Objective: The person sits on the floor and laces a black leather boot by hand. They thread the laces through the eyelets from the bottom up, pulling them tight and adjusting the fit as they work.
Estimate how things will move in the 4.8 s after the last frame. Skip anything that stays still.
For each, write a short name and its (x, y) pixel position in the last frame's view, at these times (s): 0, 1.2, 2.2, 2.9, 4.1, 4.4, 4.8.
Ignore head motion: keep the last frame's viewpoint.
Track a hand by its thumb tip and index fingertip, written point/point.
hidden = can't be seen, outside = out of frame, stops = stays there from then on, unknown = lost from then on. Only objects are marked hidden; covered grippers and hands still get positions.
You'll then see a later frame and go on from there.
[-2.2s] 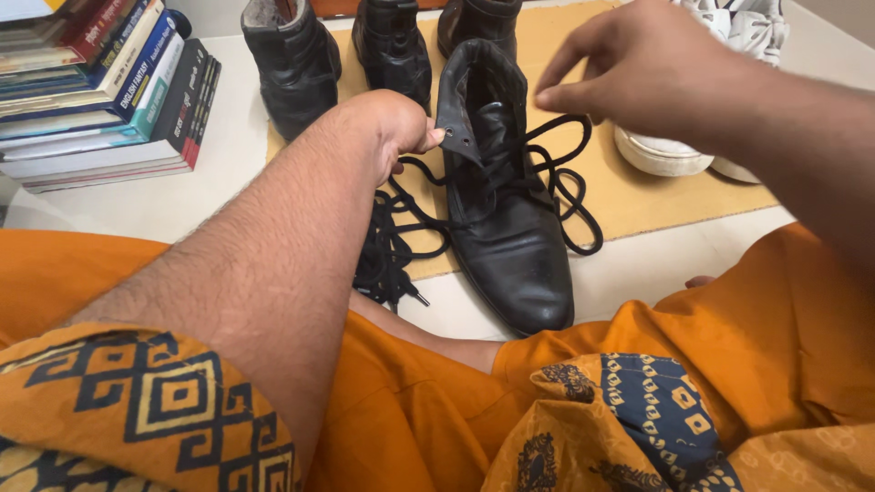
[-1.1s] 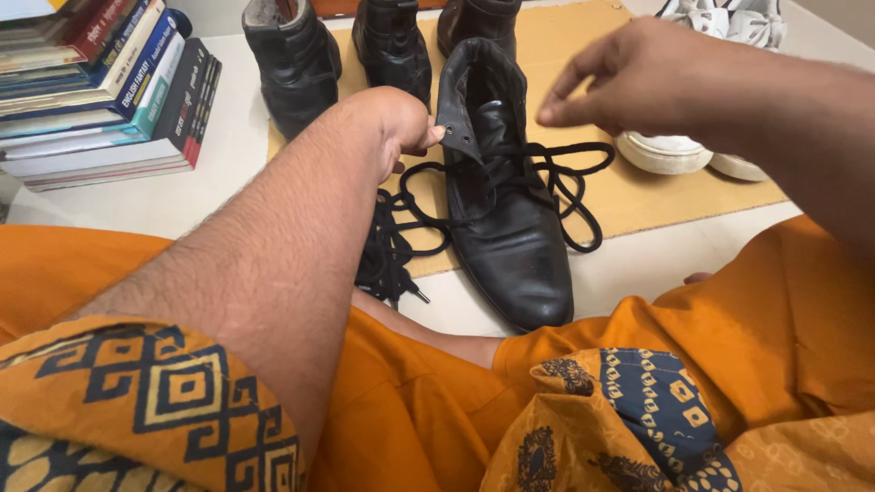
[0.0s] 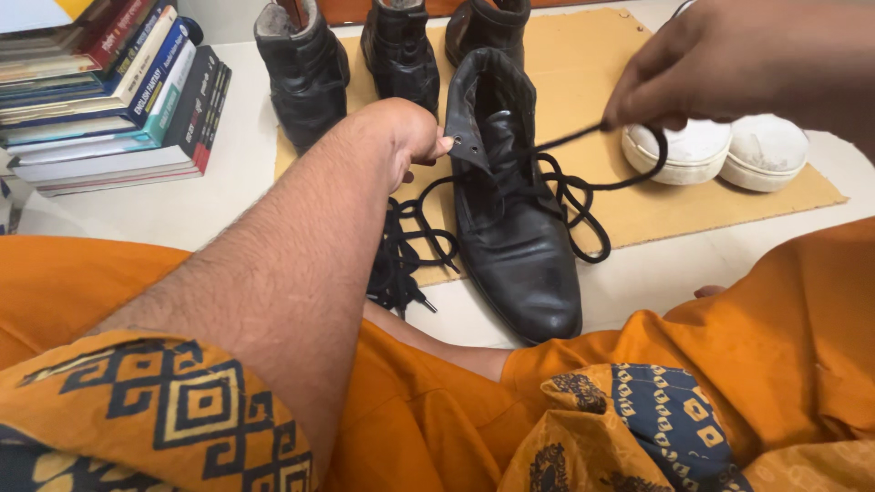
black boot lace: (581, 178) (578, 184) (564, 191) (561, 198) (565, 194) (573, 209) (569, 197)
right hand: (623, 119)/(631, 121) (600, 136)/(591, 139) (529, 141)/(531, 137) (524, 146)/(528, 134) (535, 134)/(547, 130) (515, 166)/(515, 152) (534, 149)/(535, 145)

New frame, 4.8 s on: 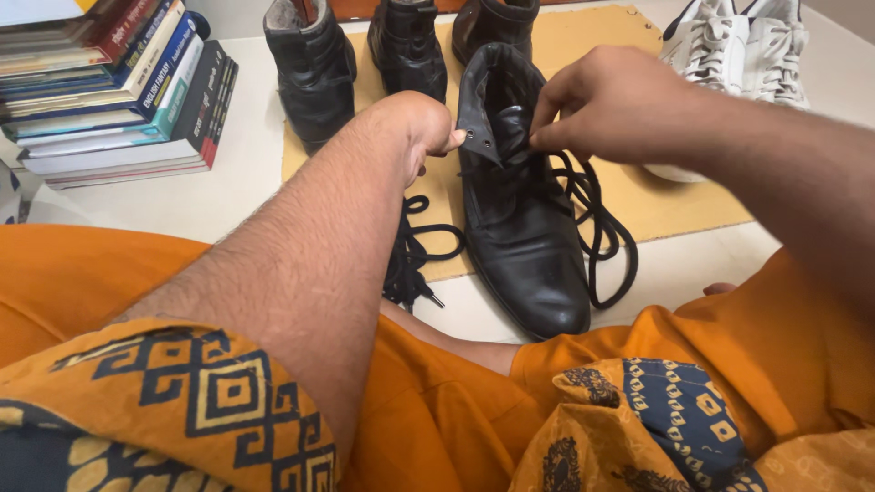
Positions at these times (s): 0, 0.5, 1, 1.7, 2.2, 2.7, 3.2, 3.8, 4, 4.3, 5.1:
black leather lace-up boot: hidden hidden (522, 198) (530, 199) (537, 203) (558, 208) stops
black boot lace: (578, 194) (582, 187) (591, 200) (599, 213) (607, 240) (610, 244) (603, 244) stops
right hand: (544, 145)/(545, 141) (601, 135)/(612, 136) (635, 149)/(645, 146) (556, 173)/(589, 176) (573, 152)/(584, 179) (606, 155)/(590, 169) (610, 159)/(578, 166) (594, 157)/(574, 167) (597, 153)/(579, 168) (599, 152)/(589, 172) (601, 151)/(577, 168)

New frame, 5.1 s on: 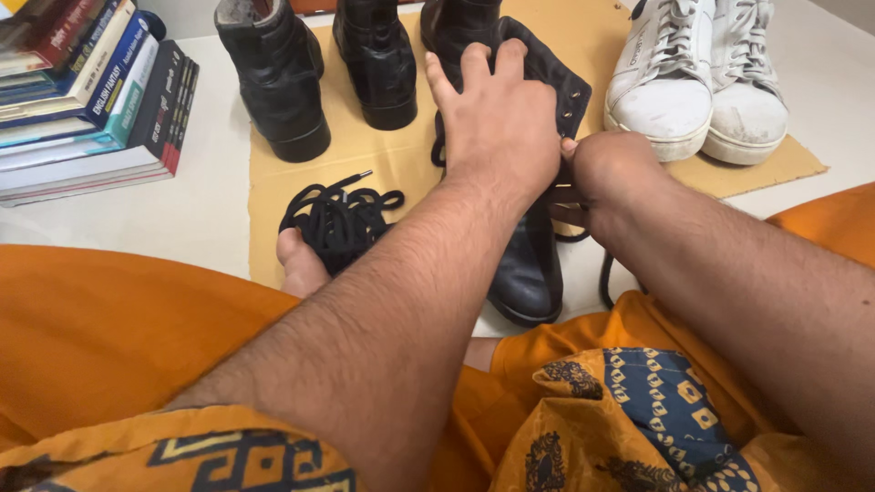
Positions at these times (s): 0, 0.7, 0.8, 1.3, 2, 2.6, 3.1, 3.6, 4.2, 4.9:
black leather lace-up boot: (528, 205) (523, 188) (525, 187) (532, 203) (523, 186) (533, 206) stops
black boot lace: (573, 235) (542, 152) (547, 154) (566, 217) (533, 155) (441, 186) stops
left hand: (560, 146)/(536, 107) (504, 36)/(478, 5) (513, 42)/(488, 17) (565, 144)/(535, 116) (513, 49)/(488, 30) (561, 143)/(536, 105) (533, 112)/(520, 92) (537, 112)/(511, 84) (556, 142)/(531, 114) (552, 130)/(526, 109)
right hand: (571, 140)/(549, 159) (574, 141)/(590, 158) (576, 140)/(586, 159) (576, 140)/(577, 152) (574, 139)/(591, 150) (565, 136)/(564, 151) (580, 145)/(573, 146) (567, 140)/(556, 144) (554, 129)/(559, 149) (554, 133)/(555, 146)

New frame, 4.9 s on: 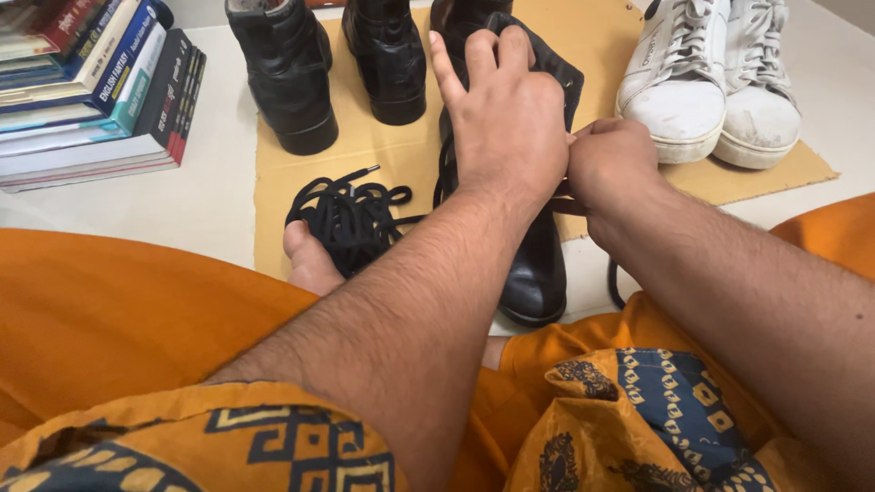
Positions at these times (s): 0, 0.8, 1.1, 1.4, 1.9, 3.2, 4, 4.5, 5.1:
black leather lace-up boot: (535, 205) (535, 206) (533, 206) (535, 204) (543, 205) (546, 196) (521, 189) (525, 196) (504, 195)
black boot lace: (443, 180) (444, 172) (444, 172) (446, 170) (448, 191) (573, 169) (528, 164) (543, 169) (468, 276)
left hand: (560, 129)/(536, 107) (546, 131)/(527, 107) (537, 122)/(532, 105) (536, 122)/(532, 104) (574, 112)/(539, 76) (529, 53)/(504, 11) (510, 81)/(490, 67) (516, 157)/(510, 133) (510, 143)/(519, 142)
right hand: (562, 132)/(563, 145) (561, 141)/(559, 151) (566, 146)/(560, 149) (575, 144)/(565, 150) (582, 132)/(565, 144) (581, 134)/(577, 144) (561, 127)/(562, 147) (559, 144)/(555, 163) (537, 167)/(549, 171)

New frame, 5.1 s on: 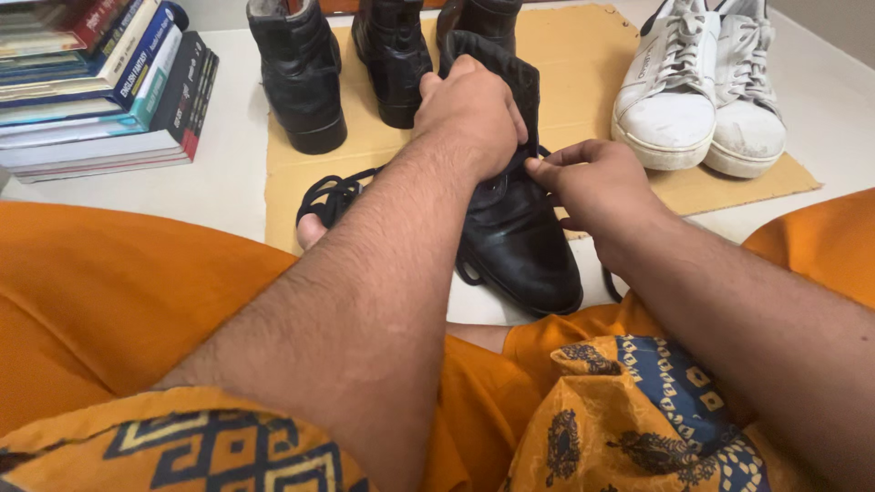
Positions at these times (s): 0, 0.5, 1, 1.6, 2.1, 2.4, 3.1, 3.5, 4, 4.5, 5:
black leather lace-up boot: (503, 191) (503, 189) (507, 188) (529, 197) (530, 200) (532, 199) (533, 203) (530, 188) (523, 193) stops
black boot lace: (468, 267) (466, 262) (468, 259) (439, 179) (437, 184) (431, 198) (438, 192) (537, 153) (543, 162) (553, 165) (555, 166)
left hand: (509, 141)/(518, 141) (493, 114)/(495, 103) (491, 89)/(485, 89) (576, 149)/(510, 125) (546, 139)/(512, 116) (531, 139)/(480, 106) (539, 140)/(524, 124) (487, 85)/(461, 84) (494, 125)/(483, 89) (518, 160)/(504, 138) (521, 142)/(489, 99)
right hand: (534, 165)/(546, 170) (534, 173)/(546, 175) (548, 152)/(547, 162) (567, 154)/(552, 160) (559, 144)/(550, 164) (561, 147)/(548, 163) (566, 148)/(554, 157) (575, 151)/(569, 163) (572, 165)/(561, 170) (540, 180)/(536, 193) (549, 173)/(547, 193)

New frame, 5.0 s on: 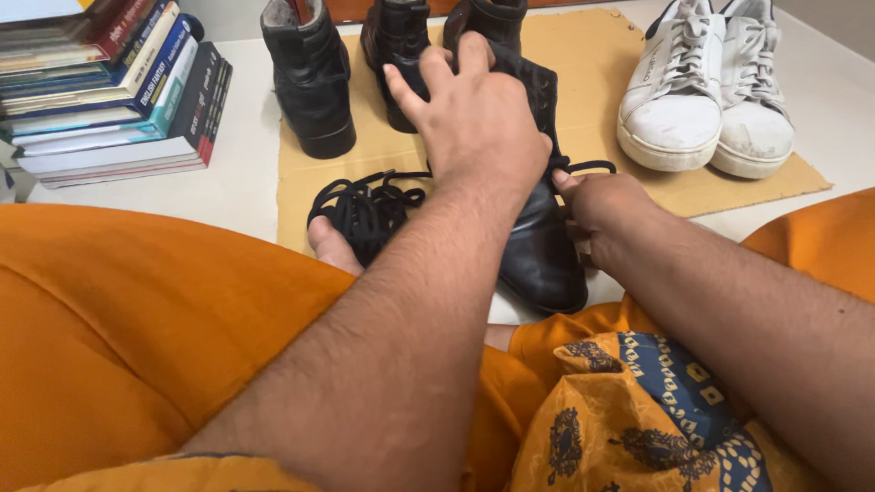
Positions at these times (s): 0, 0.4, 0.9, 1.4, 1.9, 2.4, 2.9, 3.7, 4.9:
black boot lace: (561, 165) (548, 165) (437, 183) (424, 181) (548, 143) (559, 157) (541, 159) (551, 157) (426, 183)
left hand: (526, 142)/(494, 100) (501, 105)/(468, 66) (559, 171)/(518, 132) (526, 125)/(505, 105) (484, 99)/(451, 112) (499, 125)/(465, 116) (512, 149)/(513, 131) (478, 98)/(466, 77) (509, 91)/(497, 83)
right hand: (554, 173)/(553, 193) (554, 172)/(546, 192) (555, 175)/(553, 190) (552, 171)/(548, 196) (575, 148)/(566, 136) (636, 158)/(622, 126) (549, 168)/(545, 166) (582, 161)/(576, 166) (563, 161)/(557, 165)

